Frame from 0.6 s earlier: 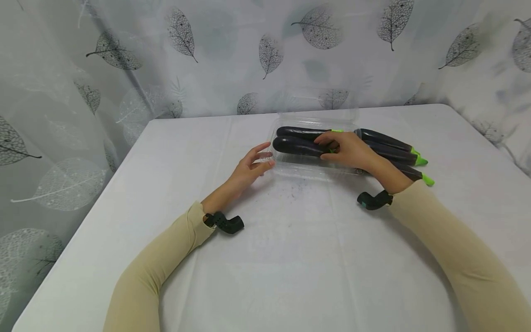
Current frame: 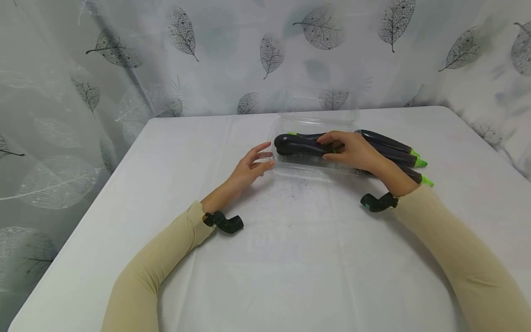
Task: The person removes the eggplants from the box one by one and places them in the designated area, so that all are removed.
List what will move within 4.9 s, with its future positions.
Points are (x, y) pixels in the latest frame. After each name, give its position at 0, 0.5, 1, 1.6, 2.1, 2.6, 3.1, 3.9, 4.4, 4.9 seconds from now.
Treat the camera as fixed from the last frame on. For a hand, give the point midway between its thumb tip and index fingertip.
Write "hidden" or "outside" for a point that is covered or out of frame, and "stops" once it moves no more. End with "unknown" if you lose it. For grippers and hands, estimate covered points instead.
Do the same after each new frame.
dark purple eggplant with green stem: (306, 146) (309, 142) (318, 138) (328, 126) (340, 122) (366, 118) (380, 117) (389, 123) (384, 124) (383, 125)
right hand: (324, 150) (330, 147) (337, 144) (344, 136) (358, 132) (379, 131) (396, 131) (411, 133) (408, 133) (406, 133)

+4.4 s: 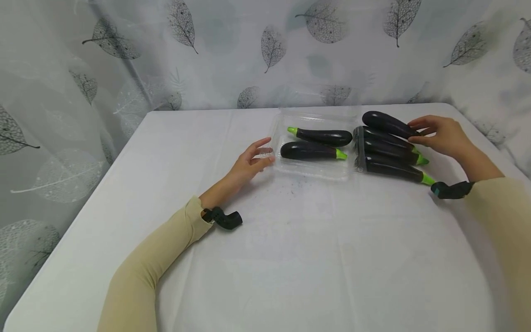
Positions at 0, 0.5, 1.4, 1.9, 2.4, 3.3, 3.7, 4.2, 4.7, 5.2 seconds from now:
dark purple eggplant with green stem: (392, 125) (390, 126) (379, 131) (385, 130) stops
right hand: (411, 131) (409, 131) (400, 132) (401, 127) (396, 125) (374, 132) (360, 136) (341, 147) (328, 151) (325, 153)

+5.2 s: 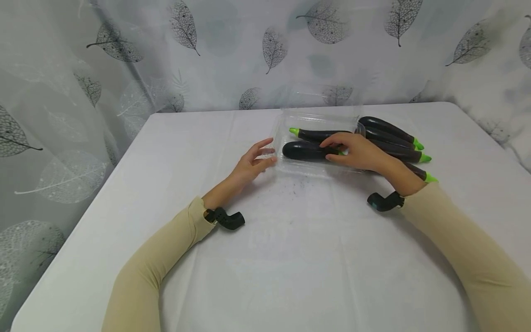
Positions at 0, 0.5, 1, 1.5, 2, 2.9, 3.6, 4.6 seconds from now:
dark purple eggplant with green stem: (314, 151) (315, 149) (313, 151) (312, 152) (316, 147) (328, 136) (347, 134) (382, 144)
right hand: (327, 153) (326, 154) (326, 154) (327, 154) (333, 150) (350, 141) (370, 141) (405, 154)

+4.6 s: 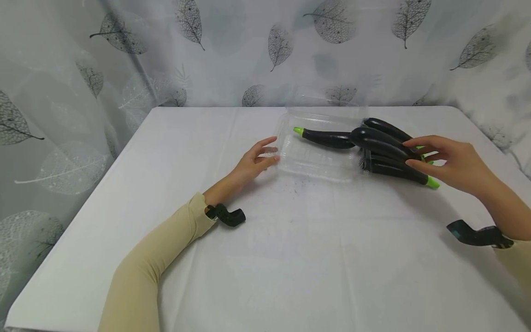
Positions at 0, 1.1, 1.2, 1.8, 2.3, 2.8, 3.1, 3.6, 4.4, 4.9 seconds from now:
dark purple eggplant with green stem: (387, 146) (405, 162) (405, 164) (401, 176) (397, 181) (399, 183) (399, 182) (399, 183) (400, 189) (400, 189)
right hand: (409, 156) (432, 174) (433, 175) (429, 186) (424, 188) (425, 190) (425, 190) (426, 189) (414, 179) (404, 177)

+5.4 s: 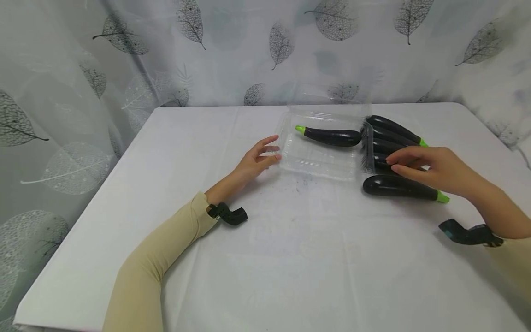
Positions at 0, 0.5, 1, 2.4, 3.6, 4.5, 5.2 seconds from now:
right hand: (395, 168) (378, 158) (360, 154) (336, 140) (339, 142) (334, 143) (340, 144)

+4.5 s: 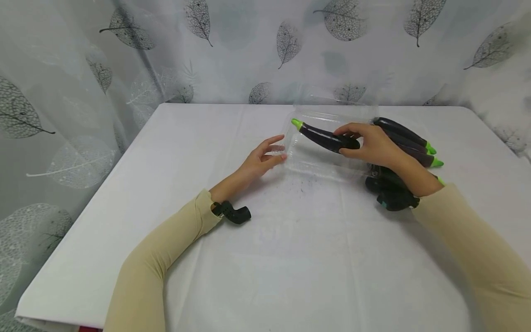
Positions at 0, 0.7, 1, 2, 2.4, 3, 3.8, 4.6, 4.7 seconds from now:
dark purple eggplant with green stem: (327, 139) (331, 140) (339, 139) (372, 144) (383, 148) (401, 156) (424, 171) (425, 178) (424, 178)
right hand: (341, 143) (348, 145) (356, 144) (391, 151) (403, 155) (421, 166) (444, 177) (445, 184) (443, 186)

